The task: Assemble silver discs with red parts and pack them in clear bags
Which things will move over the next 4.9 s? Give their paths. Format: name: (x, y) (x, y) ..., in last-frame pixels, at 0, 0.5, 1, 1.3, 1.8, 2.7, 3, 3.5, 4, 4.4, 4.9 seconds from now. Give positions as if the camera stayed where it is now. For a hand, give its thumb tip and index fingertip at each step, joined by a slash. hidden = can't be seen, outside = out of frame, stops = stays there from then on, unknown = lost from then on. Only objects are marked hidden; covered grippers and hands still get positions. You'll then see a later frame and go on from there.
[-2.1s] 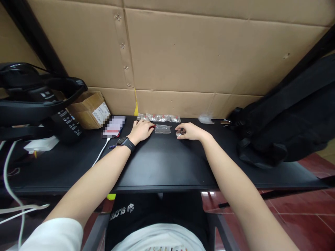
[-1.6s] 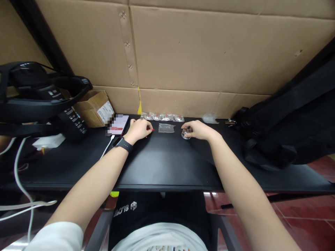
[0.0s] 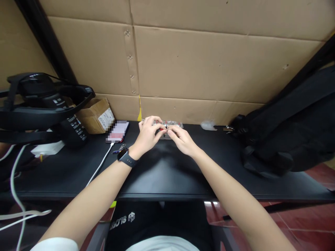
silver disc: (166, 130) (166, 131) (166, 142) (168, 150) stops
silver disc: hidden hidden hidden hidden (185, 141) (185, 141) (176, 129) (166, 130) (166, 131) (165, 133) (164, 137)
small red part: (163, 130) (163, 132) (167, 143) (168, 149) stops
small red part: hidden hidden hidden hidden hidden (149, 133) (163, 133) (163, 129) (163, 131) hidden hidden
left hand: (165, 131)/(165, 131) (164, 130)/(165, 130) (164, 137)/(165, 133) (146, 133)/(148, 133) (137, 135)/(143, 135) (148, 133)/(148, 134) (162, 132)/(162, 135) (164, 131)/(166, 132) (165, 131)/(164, 133) (164, 129)/(165, 132) (167, 145)/(165, 145)
right hand: (167, 132)/(165, 135) (168, 133)/(167, 135) (169, 140)/(169, 143) (174, 144)/(174, 147) (185, 145)/(181, 140) (187, 142)/(183, 134) (174, 135)/(174, 124) (165, 138)/(168, 128) (168, 131)/(168, 134) (168, 135)/(168, 136) (167, 140)/(167, 142)

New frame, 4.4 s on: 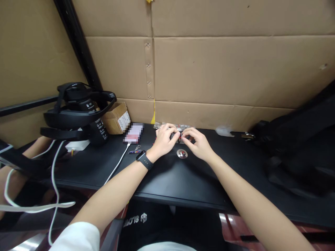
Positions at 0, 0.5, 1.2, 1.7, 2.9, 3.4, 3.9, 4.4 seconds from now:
silver disc: (182, 153) (182, 153) (181, 152) (184, 144) (182, 133) (188, 141) (191, 148) (187, 145)
silver disc: (180, 136) (178, 140) (175, 141) (174, 137) (178, 133) (187, 141) (190, 148) (187, 144)
small red part: (182, 153) (182, 153) (184, 150) (186, 144) (181, 134) (186, 142) (189, 147) hidden
left hand: (179, 132)/(179, 135) (181, 148)/(179, 148) (173, 138)/(172, 140) (175, 134)/(174, 135) (177, 140)/(174, 138) (176, 150)/(175, 151) (174, 156)/(181, 152) (173, 156)/(181, 154)
right hand: (183, 138)/(182, 139) (182, 143)/(181, 145) (185, 152)/(181, 154) (185, 143)/(185, 145) (182, 142)/(182, 128) (186, 149)/(185, 139) (189, 154)/(191, 150) (184, 151)/(190, 148)

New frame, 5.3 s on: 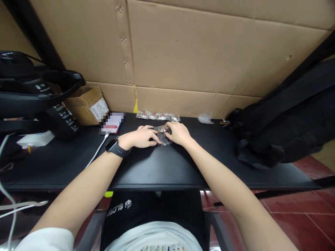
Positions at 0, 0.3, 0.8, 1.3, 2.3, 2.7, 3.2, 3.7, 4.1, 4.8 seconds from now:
silver disc: (164, 130) (162, 131) (163, 131) (162, 130) hidden hidden (160, 127) (165, 126) (167, 124) (170, 119)
silver disc: (163, 129) (161, 131) (162, 131) (161, 130) hidden hidden (160, 127) (165, 126) (167, 124) (170, 119)
small clear plastic bag: (164, 136) (162, 137) (163, 135) (161, 131) (162, 128) (162, 127) (160, 127) (165, 126) (171, 121) (171, 119)
left hand: (155, 144)/(161, 145) (148, 138)/(157, 136) (155, 134)/(156, 134) (153, 136)/(152, 137) (157, 133)/(162, 126) (155, 128)/(159, 120) (153, 128)/(156, 119) (159, 128)/(158, 128) (159, 131)/(159, 129) (157, 131)/(157, 130)
right hand: (166, 133)/(166, 129) (166, 131)/(164, 133) (168, 136)/(166, 135) (168, 136)/(168, 136) (164, 133)/(161, 128) (167, 129)/(163, 131) (167, 133)/(165, 120) (165, 134)/(163, 132) (166, 129)/(166, 125) (185, 122)/(183, 122)

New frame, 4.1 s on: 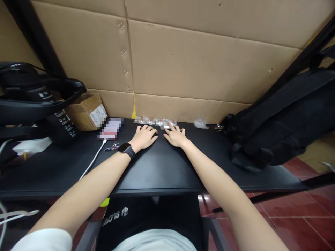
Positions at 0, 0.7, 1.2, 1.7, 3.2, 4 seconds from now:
small clear plastic bag: hidden (201, 124) (200, 123) (157, 132) (154, 136) (154, 136)
silver disc: hidden (178, 139) (178, 139) hidden (163, 125) (161, 127)
left hand: (157, 136)/(157, 135) (155, 136)/(155, 135) (152, 133)/(152, 132) (138, 131)/(139, 132) (158, 126)/(158, 126) (162, 127)/(161, 128)
right hand: (164, 134)/(164, 130) (182, 127)/(180, 127) (201, 127)/(200, 126) (164, 139)/(158, 135) (162, 131)/(165, 118) (158, 136)/(162, 123)

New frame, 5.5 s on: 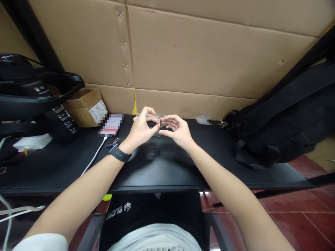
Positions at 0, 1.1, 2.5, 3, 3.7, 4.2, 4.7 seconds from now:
silver disc: (161, 125) (160, 124) (162, 126) (163, 125) (164, 123) (161, 129) (164, 133)
small red part: (159, 124) hidden (161, 126) (163, 127) hidden hidden (164, 131)
left hand: (160, 125)/(155, 116) (162, 126)/(161, 120) (164, 126)/(161, 123) (165, 127)/(159, 119) (167, 129)/(167, 118) (167, 134)/(167, 126) (165, 131)/(165, 131)
right hand: (159, 134)/(165, 120) (162, 134)/(163, 126) (165, 128)/(164, 128) (165, 126)/(166, 128) (168, 123)/(168, 126) (169, 122)/(169, 126) (171, 129)/(171, 127)

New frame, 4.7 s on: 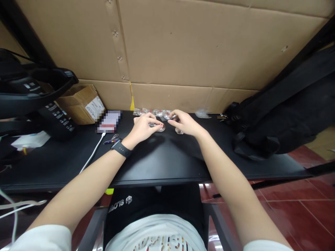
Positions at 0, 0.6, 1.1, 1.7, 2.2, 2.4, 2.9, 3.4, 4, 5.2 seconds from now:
small clear plastic bag: (154, 128) (154, 128) (154, 128) (154, 128) (160, 130) (161, 130) (159, 127) (158, 126) stops
silver disc: (161, 128) (160, 122) (159, 119) (167, 126) (168, 126) (170, 124) (174, 125) (169, 126) (164, 130) (168, 127)
silver disc: (179, 130) (178, 123) (163, 119) (169, 126) (170, 126) (171, 124) (175, 125) (170, 126) (166, 130) (169, 127)
small red part: (161, 126) (159, 123) (158, 119) hidden hidden hidden hidden hidden hidden hidden
left hand: (162, 126)/(163, 126) (159, 122)/(159, 124) (161, 120)/(158, 120) (150, 129)/(152, 120) (155, 129)/(156, 128) (157, 133)/(160, 133) (160, 143)/(164, 137) stops
right hand: (169, 124)/(169, 122) (174, 128)/(171, 121) (159, 127)/(158, 115) (169, 134)/(163, 124) (168, 133)/(162, 125) (169, 131)/(164, 123) (168, 134)/(171, 128) (166, 133)/(165, 124) (167, 134)/(159, 132) (166, 133)/(165, 128)

